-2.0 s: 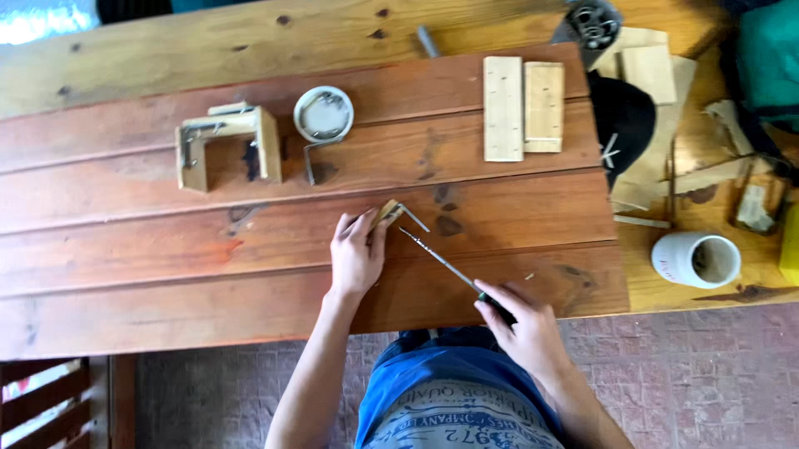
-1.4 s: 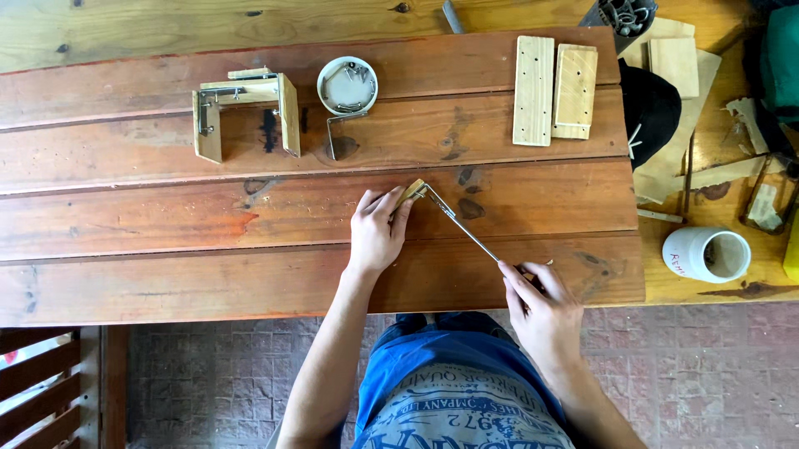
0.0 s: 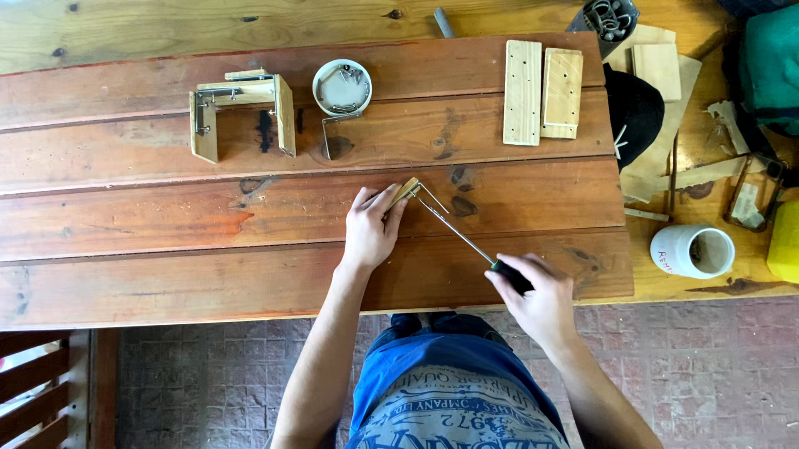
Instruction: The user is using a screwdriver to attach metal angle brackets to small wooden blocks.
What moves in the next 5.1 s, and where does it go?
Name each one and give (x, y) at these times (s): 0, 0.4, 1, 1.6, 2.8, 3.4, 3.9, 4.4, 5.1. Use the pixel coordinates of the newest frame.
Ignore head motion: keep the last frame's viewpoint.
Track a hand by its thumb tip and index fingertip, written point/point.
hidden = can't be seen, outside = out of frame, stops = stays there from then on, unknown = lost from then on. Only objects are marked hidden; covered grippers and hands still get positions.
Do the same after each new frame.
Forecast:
right hand: (491, 271)/(492, 257) (493, 275)/(498, 257) (497, 274)/(497, 268) (496, 266)/(492, 275) (482, 273)/(485, 283) (485, 255)/(487, 304) (489, 258)/(488, 294) (475, 275)/(486, 269) (489, 267)/(501, 271)

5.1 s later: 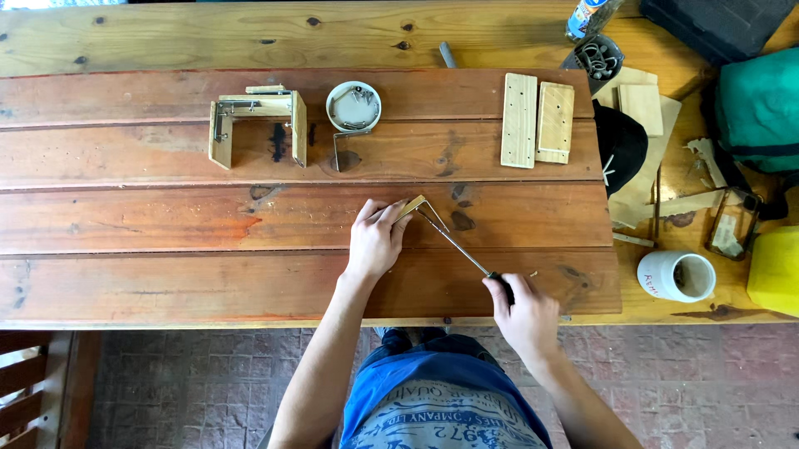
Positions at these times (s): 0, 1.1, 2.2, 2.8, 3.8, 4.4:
screwdriver with black and green handle: (472, 261) (467, 262) (461, 265) (460, 264) (484, 273) (596, 231)
small wooden block with metal angle bracket: (408, 208) (406, 208) (407, 210) (410, 209) (399, 205) (481, 204)
left hand: (409, 216)/(407, 204) (406, 215)/(404, 203) (408, 217)/(406, 206) (411, 217)/(409, 205) (395, 207)/(394, 204) (481, 197)/(478, 196)
right hand: (486, 281)/(498, 285) (476, 286)/(490, 280) (473, 288)/(464, 275) (478, 285)/(470, 276) (497, 302)/(497, 289) (588, 258)/(598, 253)

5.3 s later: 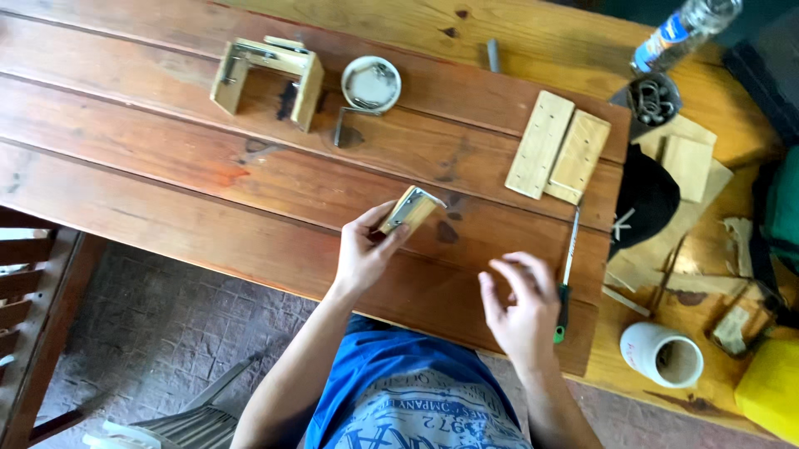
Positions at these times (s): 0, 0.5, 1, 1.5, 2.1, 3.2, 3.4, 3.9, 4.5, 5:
small wooden block with metal angle bracket: (409, 213) (335, 169) (342, 168) (333, 169) (418, 206) (428, 201) stops
left hand: (409, 227)/(403, 202) (334, 177)/(333, 156) (338, 179)/(341, 158) (327, 175)/(329, 151) (396, 211)/(407, 188) (413, 215)/(421, 196) (415, 216)/(423, 197) (415, 225)/(422, 205) (414, 216)/(420, 199) (412, 216)/(413, 198)
right hand: (486, 275)/(492, 264) (398, 201)/(398, 196) (365, 98)/(361, 99) (360, 79)/(360, 77) (416, 227)/(415, 221) (423, 212)/(422, 214) (426, 215)/(424, 220) (437, 225)/(421, 250) (539, 299)/(563, 302) (557, 307)/(576, 302)

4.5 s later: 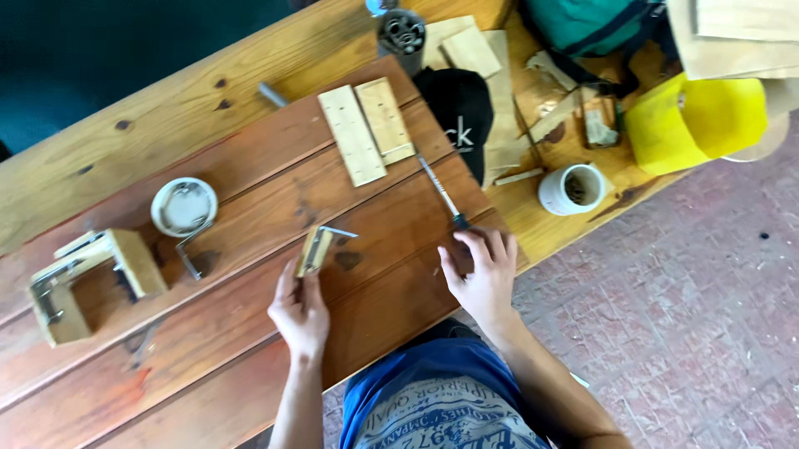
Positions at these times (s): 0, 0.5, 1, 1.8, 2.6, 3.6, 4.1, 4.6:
screwdriver with black and green handle: (453, 211) (455, 206) (402, 290) (364, 317) (372, 316) (372, 311) stops
small wooden block with metal angle bracket: (313, 251) (315, 253) (309, 251) (290, 263) stops
small metal screw: (311, 271) (312, 268) (306, 272) (295, 279) stops
left hand: (308, 273)/(301, 257) (310, 273)/(298, 258) (307, 269)/(295, 253) (288, 285)/(280, 269) stops
right hand: (443, 247)/(456, 235) (467, 235)/(476, 219) (430, 314)/(416, 300) (384, 341)/(372, 330) (387, 342)/(392, 319) (393, 331)/(392, 335) (392, 325)/(395, 333) (388, 335)/(391, 322)

